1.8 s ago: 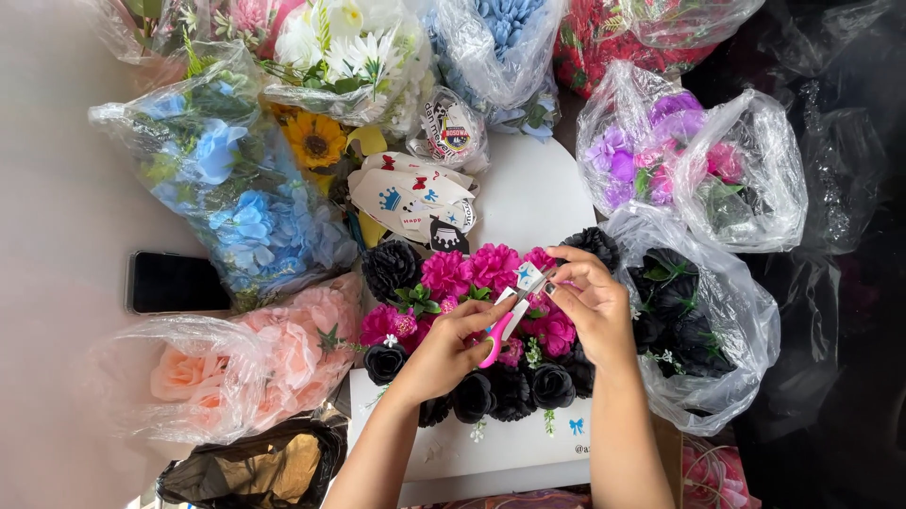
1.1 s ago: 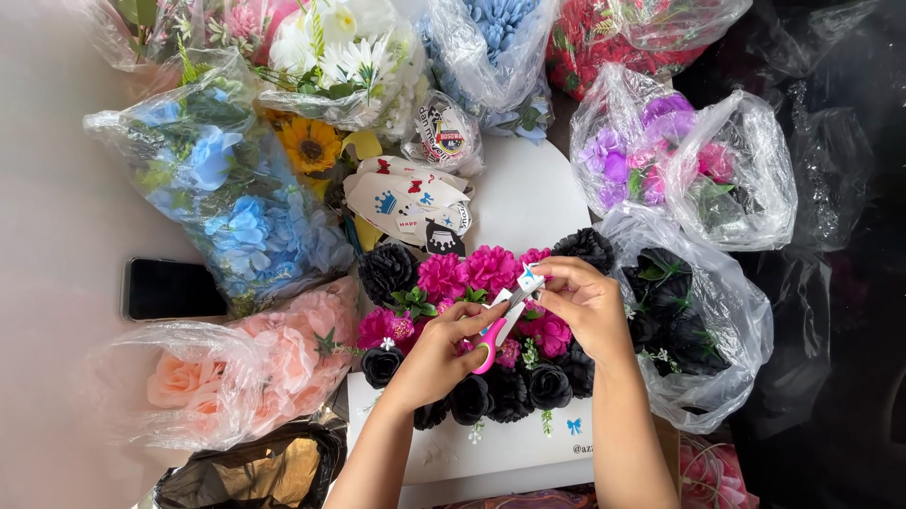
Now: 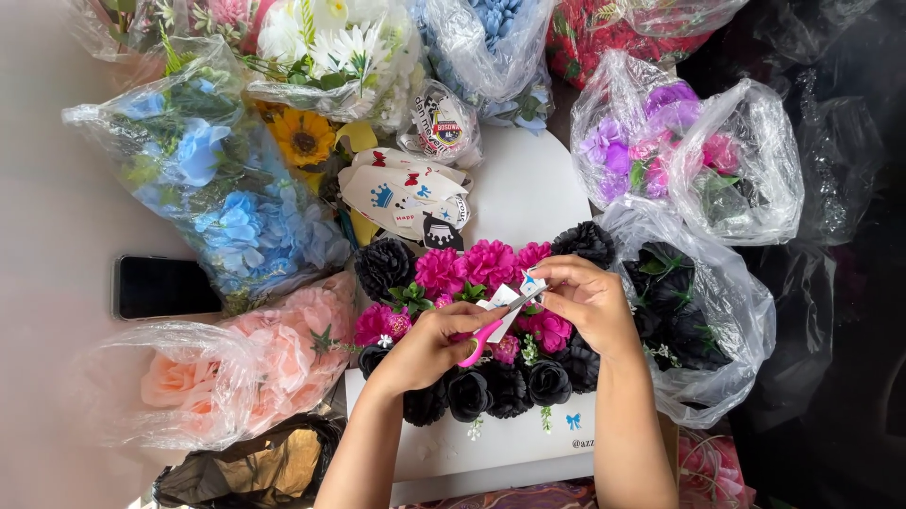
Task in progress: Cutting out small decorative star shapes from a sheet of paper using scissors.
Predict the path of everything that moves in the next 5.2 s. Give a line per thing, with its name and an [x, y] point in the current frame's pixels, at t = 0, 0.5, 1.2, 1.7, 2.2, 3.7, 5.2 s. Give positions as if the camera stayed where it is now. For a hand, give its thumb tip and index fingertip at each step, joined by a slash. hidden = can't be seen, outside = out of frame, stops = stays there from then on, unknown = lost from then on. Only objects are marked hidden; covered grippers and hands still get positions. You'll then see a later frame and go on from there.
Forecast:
pink-handled scissors: [494, 324] [491, 321] [490, 323] [485, 327] [486, 320] [464, 279] [393, 376]
white paper strip with blue prints: [515, 300] [513, 298] [509, 301] [513, 297] [513, 295] [490, 308] [451, 315]
left hand: [476, 349]/[507, 313] [475, 349]/[503, 303] [472, 353]/[501, 312] [473, 356]/[496, 305] [479, 353]/[495, 302] [469, 307]/[458, 257] [396, 420]/[388, 356]
right hand: [532, 297]/[530, 274] [531, 297]/[528, 270] [524, 302]/[521, 276] [532, 290]/[527, 265] [533, 290]/[535, 263] [510, 294]/[511, 273] [443, 328]/[448, 310]

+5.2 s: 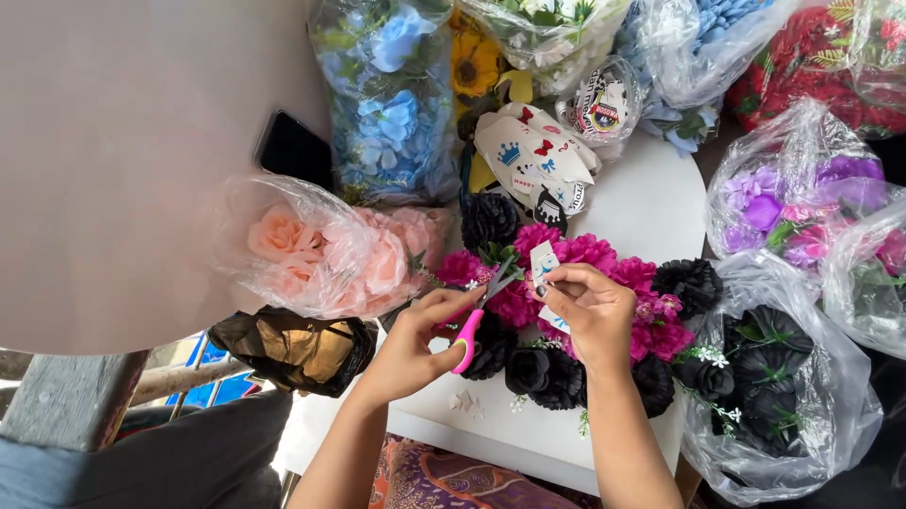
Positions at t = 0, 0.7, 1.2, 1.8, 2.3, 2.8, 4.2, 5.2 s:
pink-handled scissors: [477, 311] [473, 268] [507, 258] [493, 322] [493, 321] [490, 317] [492, 318] [528, 242]
white paper strip with blue prints: [548, 283] [539, 282] [530, 285] [547, 291] [543, 291] [542, 291] [541, 287] [561, 287]
left hand: [464, 351]/[481, 291] [478, 306]/[473, 246] [505, 292]/[501, 233] [470, 355]/[494, 316] [474, 354]/[498, 316] [471, 348]/[496, 310] [472, 349]/[498, 308] [519, 276]/[525, 218]

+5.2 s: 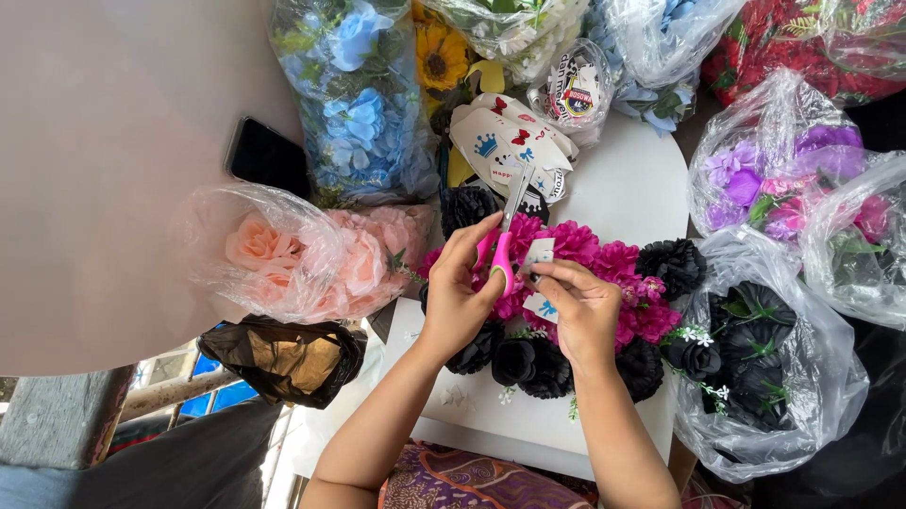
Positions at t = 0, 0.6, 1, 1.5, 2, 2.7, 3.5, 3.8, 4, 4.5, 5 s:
pink-handled scissors: [503, 238] [520, 300] [517, 295] [516, 292] [516, 292] [513, 289] [497, 303] stops
left hand: [497, 272]/[498, 213] [516, 339]/[526, 285] [510, 327]/[521, 279] [509, 326]/[520, 278] [508, 325]/[520, 277] [505, 325]/[516, 272] [473, 331]/[498, 291] [475, 331]/[503, 293] stops
right hand: [531, 279]/[537, 265] [554, 268]/[565, 255] [546, 260]/[558, 248] [542, 262]/[554, 247] [542, 264]/[551, 251] [534, 266]/[544, 252] [540, 281]/[553, 262] [542, 284]/[552, 263] [539, 286]/[548, 264] [538, 286]/[545, 264] [546, 282]/[552, 261]

